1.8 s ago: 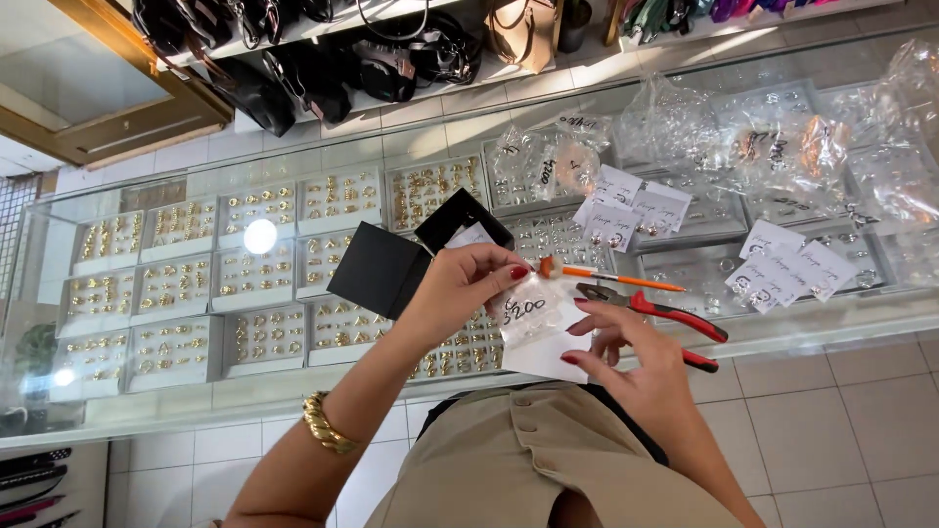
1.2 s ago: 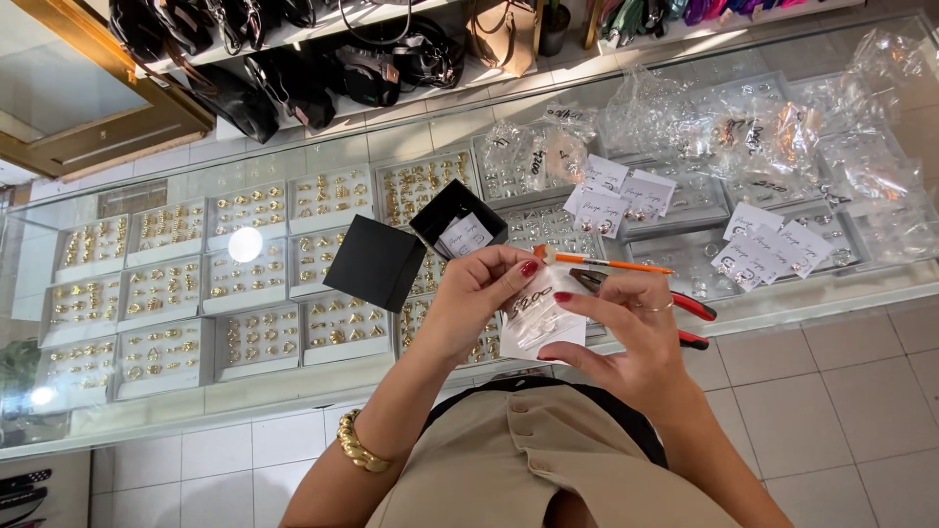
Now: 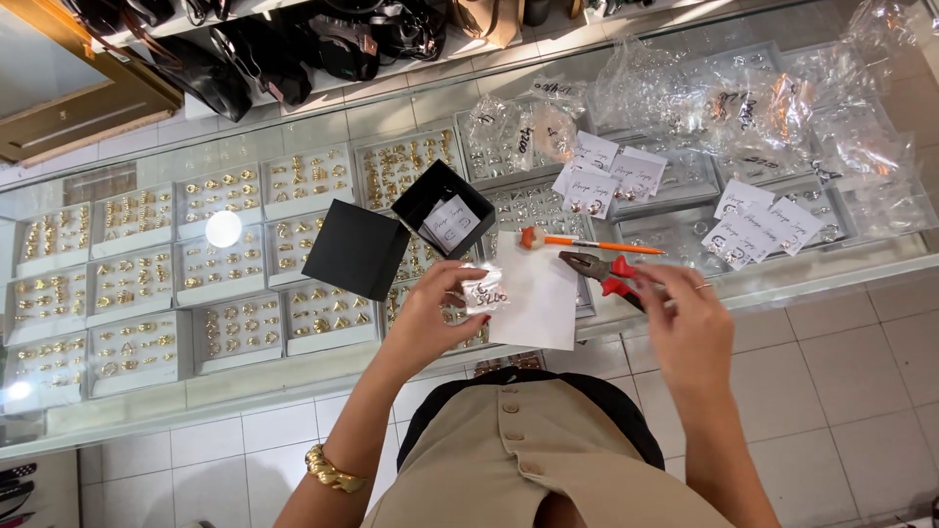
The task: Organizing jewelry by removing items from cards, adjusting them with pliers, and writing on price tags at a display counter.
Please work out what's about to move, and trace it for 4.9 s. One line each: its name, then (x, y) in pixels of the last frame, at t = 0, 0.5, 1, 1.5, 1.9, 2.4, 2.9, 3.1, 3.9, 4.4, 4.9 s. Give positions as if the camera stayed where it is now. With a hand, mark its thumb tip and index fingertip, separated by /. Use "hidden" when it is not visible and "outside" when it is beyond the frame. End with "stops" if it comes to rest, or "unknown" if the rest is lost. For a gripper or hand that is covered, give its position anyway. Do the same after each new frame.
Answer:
orange pen with fox topper: (593, 245) (583, 236) (632, 262) (615, 252) (601, 259) (596, 276) (594, 278) (596, 278) (598, 283) stops
left hand: (483, 322)/(482, 275) (517, 339)/(521, 327) (504, 323)/(520, 304) (507, 340)/(522, 307) (507, 337)/(520, 309) (528, 371)/(518, 315) stops
right hand: (643, 284)/(639, 269) (633, 241)/(632, 241) (596, 284)/(588, 280) (555, 284)/(569, 267) (530, 287)/(526, 283) (528, 290)/(528, 285) (528, 292)/(525, 286) (528, 292)/(525, 289) (532, 293)/(528, 289) stops

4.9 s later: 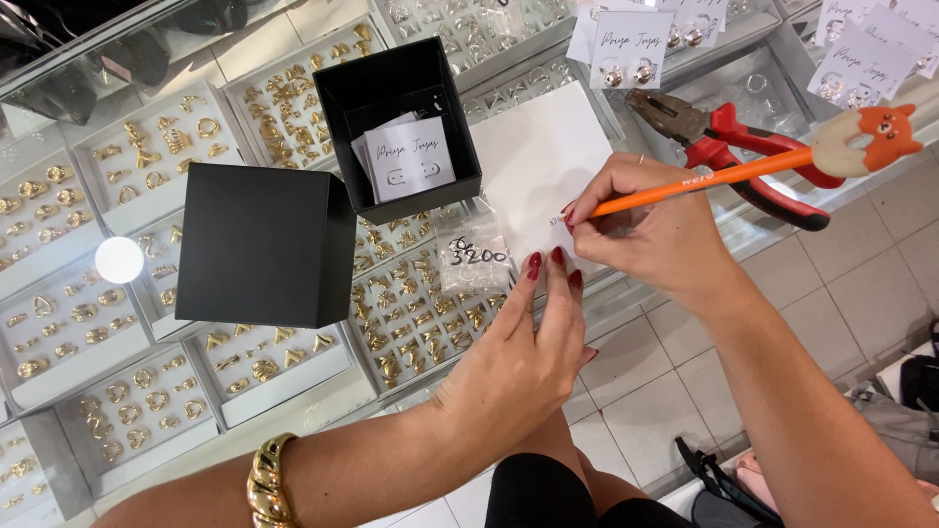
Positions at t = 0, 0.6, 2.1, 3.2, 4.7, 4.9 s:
orange pen with fox topper: (729, 176) (733, 176) (727, 192) (735, 191) (746, 194) (755, 178)
right hand: (585, 232)/(580, 224) (581, 227)/(580, 223) (582, 241)/(580, 240) (586, 240)/(590, 238) (590, 240)/(597, 237) (592, 244)/(601, 235)

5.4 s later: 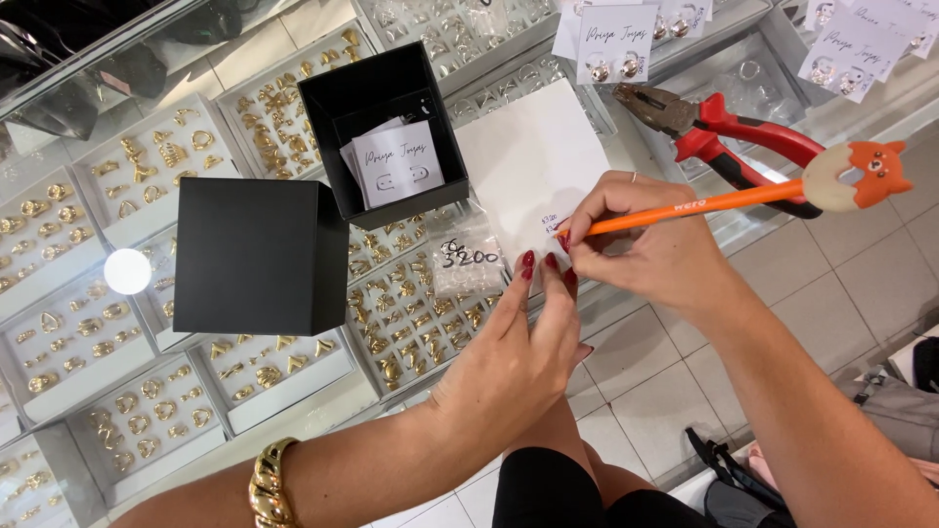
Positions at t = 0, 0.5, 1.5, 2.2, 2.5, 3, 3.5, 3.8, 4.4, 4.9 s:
orange pen with fox topper: (719, 204) (723, 202) (734, 201) (734, 204) (738, 199) (745, 194) (722, 216) (725, 212) (730, 214) (736, 213)

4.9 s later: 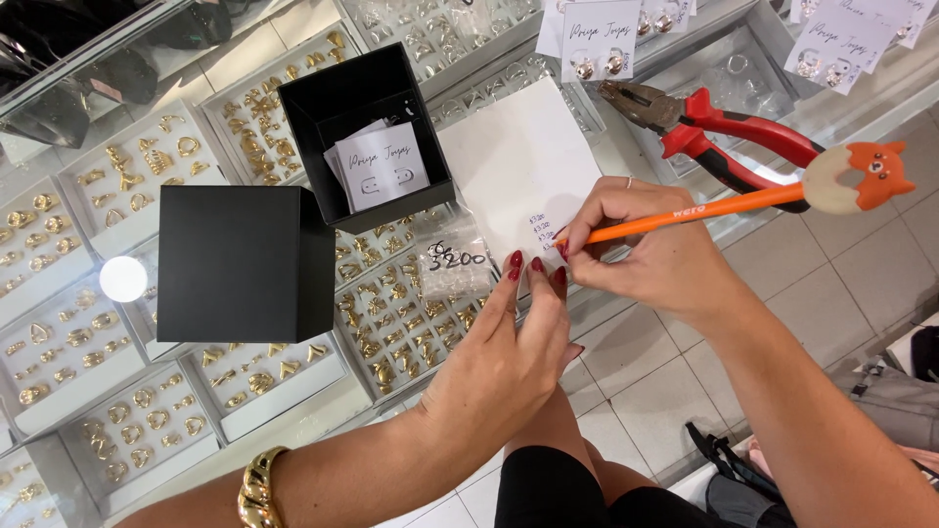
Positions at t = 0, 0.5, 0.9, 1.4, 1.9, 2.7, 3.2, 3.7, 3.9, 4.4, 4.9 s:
orange pen with fox topper: (722, 208) (731, 206) (732, 213) (735, 215) (727, 215) (727, 215) (729, 213) (730, 217) (738, 218) (737, 218) (738, 152)
right hand: (574, 258)/(578, 254) (580, 256)/(580, 253) (576, 253)/(579, 251) (576, 253)/(581, 251) (574, 260)/(576, 259) (574, 262)/(575, 259) (575, 262)/(579, 261) (577, 264)/(582, 263) (585, 263)/(585, 258) (584, 262)/(585, 259) (579, 226)/(586, 218)

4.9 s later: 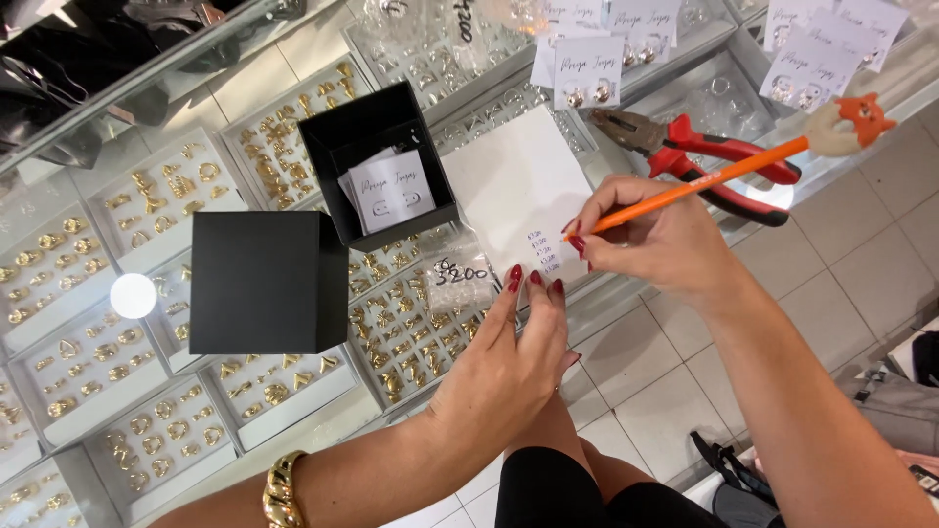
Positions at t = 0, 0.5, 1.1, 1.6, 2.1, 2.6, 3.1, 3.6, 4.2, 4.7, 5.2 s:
small clear plastic bag marked 3200: (461, 276) (461, 276) (461, 276) (461, 276) (461, 276) (461, 276) (461, 276) (461, 276) (461, 276) (493, 265) (539, 189)
orange pen with fox topper: (719, 177) (670, 146) (672, 150) (675, 152) (677, 149) (680, 154) (683, 155) (682, 153) (620, 204) (566, 111) (566, 111)
left hand: (579, 351)/(559, 284) (582, 351)/(556, 288) (587, 351)/(562, 283) (588, 349)/(561, 282) (584, 348)/(560, 281) (586, 350)/(561, 279) (586, 350)/(560, 280) (581, 351)/(558, 280) (528, 326)/(533, 276) (502, 301)/(485, 252) (510, 220)/(499, 181)
right hand: (577, 244)/(582, 237) (546, 200)/(549, 193) (551, 202)/(549, 193) (550, 197)/(550, 192) (558, 200)/(558, 195) (556, 201)/(556, 195) (558, 199)/(559, 195) (555, 201)/(557, 195) (647, 258)/(689, 269) (616, 240)/(628, 201) (625, 205)/(556, 121)

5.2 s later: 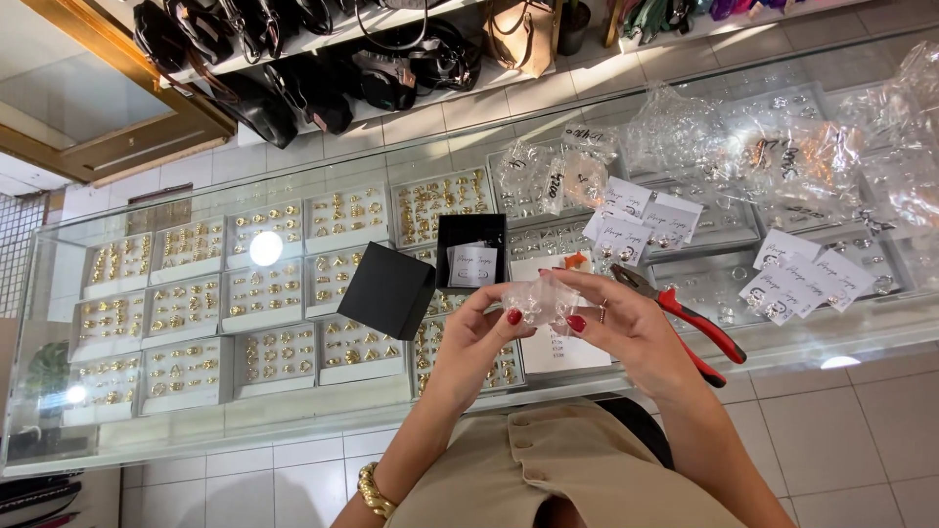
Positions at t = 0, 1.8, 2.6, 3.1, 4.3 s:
small clear plastic bag marked 3200: (541, 302) (552, 284) (579, 292) (578, 293) (583, 313)
left hand: (520, 312)/(526, 289) (559, 306)/(541, 305) (544, 311)/(545, 313) (561, 316)/(549, 307) (558, 318)/(564, 329)
right hand: (571, 327)/(559, 274) (586, 303)/(571, 305) (596, 314)/(585, 310) (591, 315)/(586, 316) (607, 305)/(601, 310)

